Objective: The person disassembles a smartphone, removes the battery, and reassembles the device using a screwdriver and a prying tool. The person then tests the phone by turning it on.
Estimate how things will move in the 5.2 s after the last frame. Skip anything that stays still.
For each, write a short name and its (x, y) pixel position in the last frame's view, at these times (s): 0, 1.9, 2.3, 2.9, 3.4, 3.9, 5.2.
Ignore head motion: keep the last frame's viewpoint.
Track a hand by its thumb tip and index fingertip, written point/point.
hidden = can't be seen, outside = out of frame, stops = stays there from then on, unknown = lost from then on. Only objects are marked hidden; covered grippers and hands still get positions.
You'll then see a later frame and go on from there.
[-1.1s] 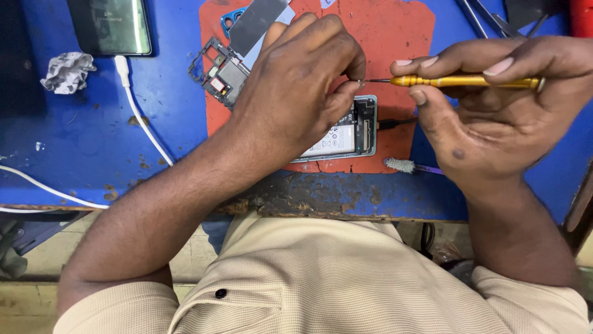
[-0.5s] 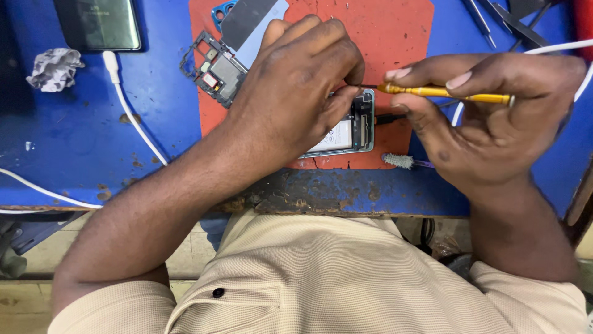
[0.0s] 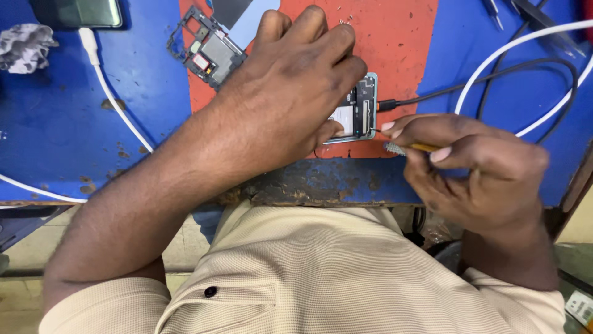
gold precision screwdriver: (422, 147) hidden (376, 141) (505, 89) (479, 102) (410, 126) hidden
left hand: (332, 136)/(353, 78) outside (365, 12)/(359, 3) (392, 74)/(364, 58) (395, 86)/(368, 64) (331, 110)/(332, 64) (333, 108)/(326, 71)
right hand: (404, 144)/(448, 153) (365, 163)/(375, 148) (375, 158)/(384, 130) (464, 82)/(556, 57) (438, 93)/(501, 92) (395, 132)/(427, 135) (381, 141)/(391, 127)

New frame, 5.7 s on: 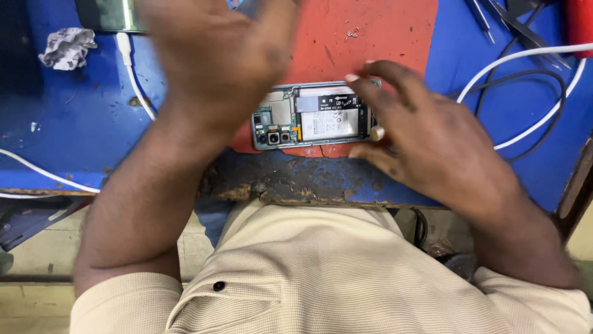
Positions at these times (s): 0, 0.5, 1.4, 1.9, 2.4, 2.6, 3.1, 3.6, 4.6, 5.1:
gold precision screwdriver: (376, 133) (395, 136) (425, 46) hidden hidden hidden hidden hidden hidden hidden
phone board cover with black flap: (238, 37) (238, 37) (276, 71) (339, 112) (355, 125) (360, 110) (351, 108) (351, 107) (338, 122) (359, 119)
opened smartphone: (313, 115) (334, 123) (325, 148) stops
right hand: (360, 154)/(365, 84) (371, 157)/(373, 84) (435, 58)/(435, 42) (378, 118)/(380, 86) (382, 109)/(379, 110) (391, 105)/(380, 92) (383, 117)/(373, 59) (380, 120)/(376, 48) (336, 146)/(345, 111) (358, 150)/(349, 119)

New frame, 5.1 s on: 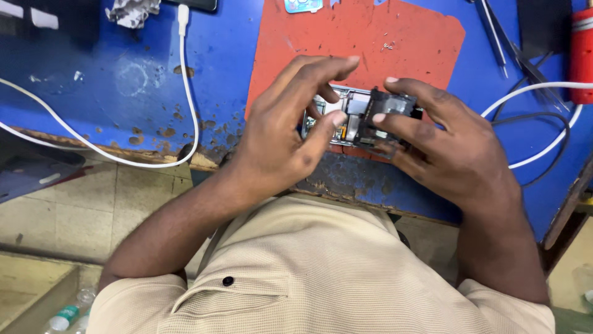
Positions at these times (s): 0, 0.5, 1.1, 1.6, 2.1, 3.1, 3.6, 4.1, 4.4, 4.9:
phone board cover with black flap: (387, 119) (371, 118) (370, 115) (370, 115) (369, 115) (342, 105) (330, 108) (333, 101) (329, 101) (327, 109)
opened smartphone: (357, 119) (348, 114) (351, 105) (356, 103) (357, 102) (351, 100) (348, 103) (343, 97) stops
left hand: (337, 118)/(346, 70) (321, 142)/(327, 122) (327, 142)/(327, 128) (326, 147)/(330, 128) (322, 144)/(329, 123) (302, 125)/(310, 93) (311, 135)/(319, 74) (309, 136)/(307, 64) (300, 130)/(303, 61) (288, 122)/(282, 55)
right hand: (380, 148)/(381, 115) (374, 146)/(363, 119) (368, 140)/(363, 115) (375, 131)/(365, 115) (371, 136)/(365, 115) (360, 131)/(362, 100) (353, 138)/(336, 109) (327, 135)/(311, 108) (325, 133)/(307, 107) (331, 131)/(312, 107)

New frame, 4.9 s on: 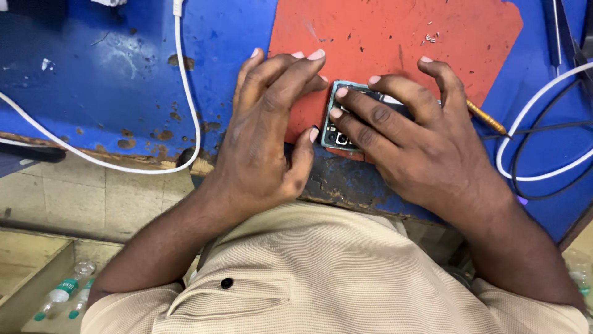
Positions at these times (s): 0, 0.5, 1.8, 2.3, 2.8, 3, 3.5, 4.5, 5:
gold precision screwdriver: (481, 113) (481, 113) (481, 113) (481, 113) (481, 113) (481, 113) (481, 113) (481, 113) (476, 99)
phone board cover with black flap: (355, 116) (357, 110) (358, 111) (356, 113) (355, 113) (360, 113) (373, 118) (362, 114) (383, 118)
opened smartphone: (387, 119) (384, 119) (377, 121) (380, 125) (379, 124) (375, 122) (391, 124) (382, 123) (390, 123)
left hand: (308, 130)/(312, 59) (317, 135)/(322, 69) (327, 141)/(345, 66) (327, 139)/(346, 66) (323, 142)/(351, 64) (333, 144)/(356, 64) (339, 144)/(361, 71) (338, 149)/(358, 72) (336, 149)/(365, 100)
right hand: (357, 141)/(337, 113) (358, 138)/(349, 118) (349, 147)/(353, 117) (342, 146)/(356, 120) (342, 147)/(352, 119) (374, 143)/(368, 116) (371, 175)/(362, 155) (389, 135)/(370, 112) (489, 105)/(495, 88)

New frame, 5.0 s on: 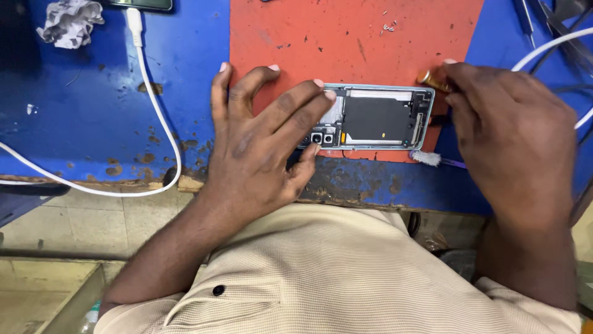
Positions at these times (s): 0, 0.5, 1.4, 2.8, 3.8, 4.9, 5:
gold precision screwdriver: (437, 83) hidden hidden (418, 61) (419, 61) (349, 94) (350, 96)
right hand: (453, 87)/(453, 69) (526, 14)/(514, 22) outside (400, 67)/(451, 33) (402, 69)/(456, 41) (353, 95)/(375, 70) (361, 108)/(371, 82)

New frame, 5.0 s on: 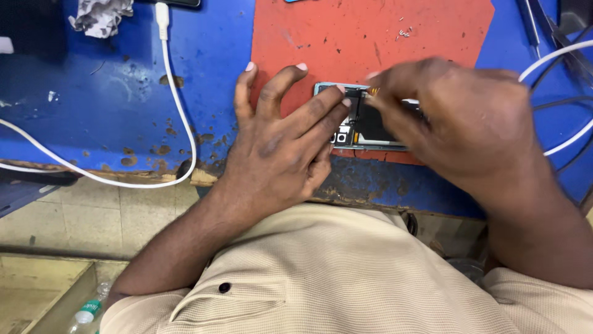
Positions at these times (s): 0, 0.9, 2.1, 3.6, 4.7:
gold precision screwdriver: (374, 92) hidden (426, 70) (429, 116) (382, 144)
left hand: (325, 148)/(343, 107) (325, 149)/(344, 110) (327, 162)/(345, 129) (323, 159)/(342, 130) (319, 172)/(345, 147)
right hand: (378, 107)/(392, 81) (377, 103)/(388, 86) (397, 93)/(420, 57) (409, 119)/(461, 99) (384, 146)/(414, 142)

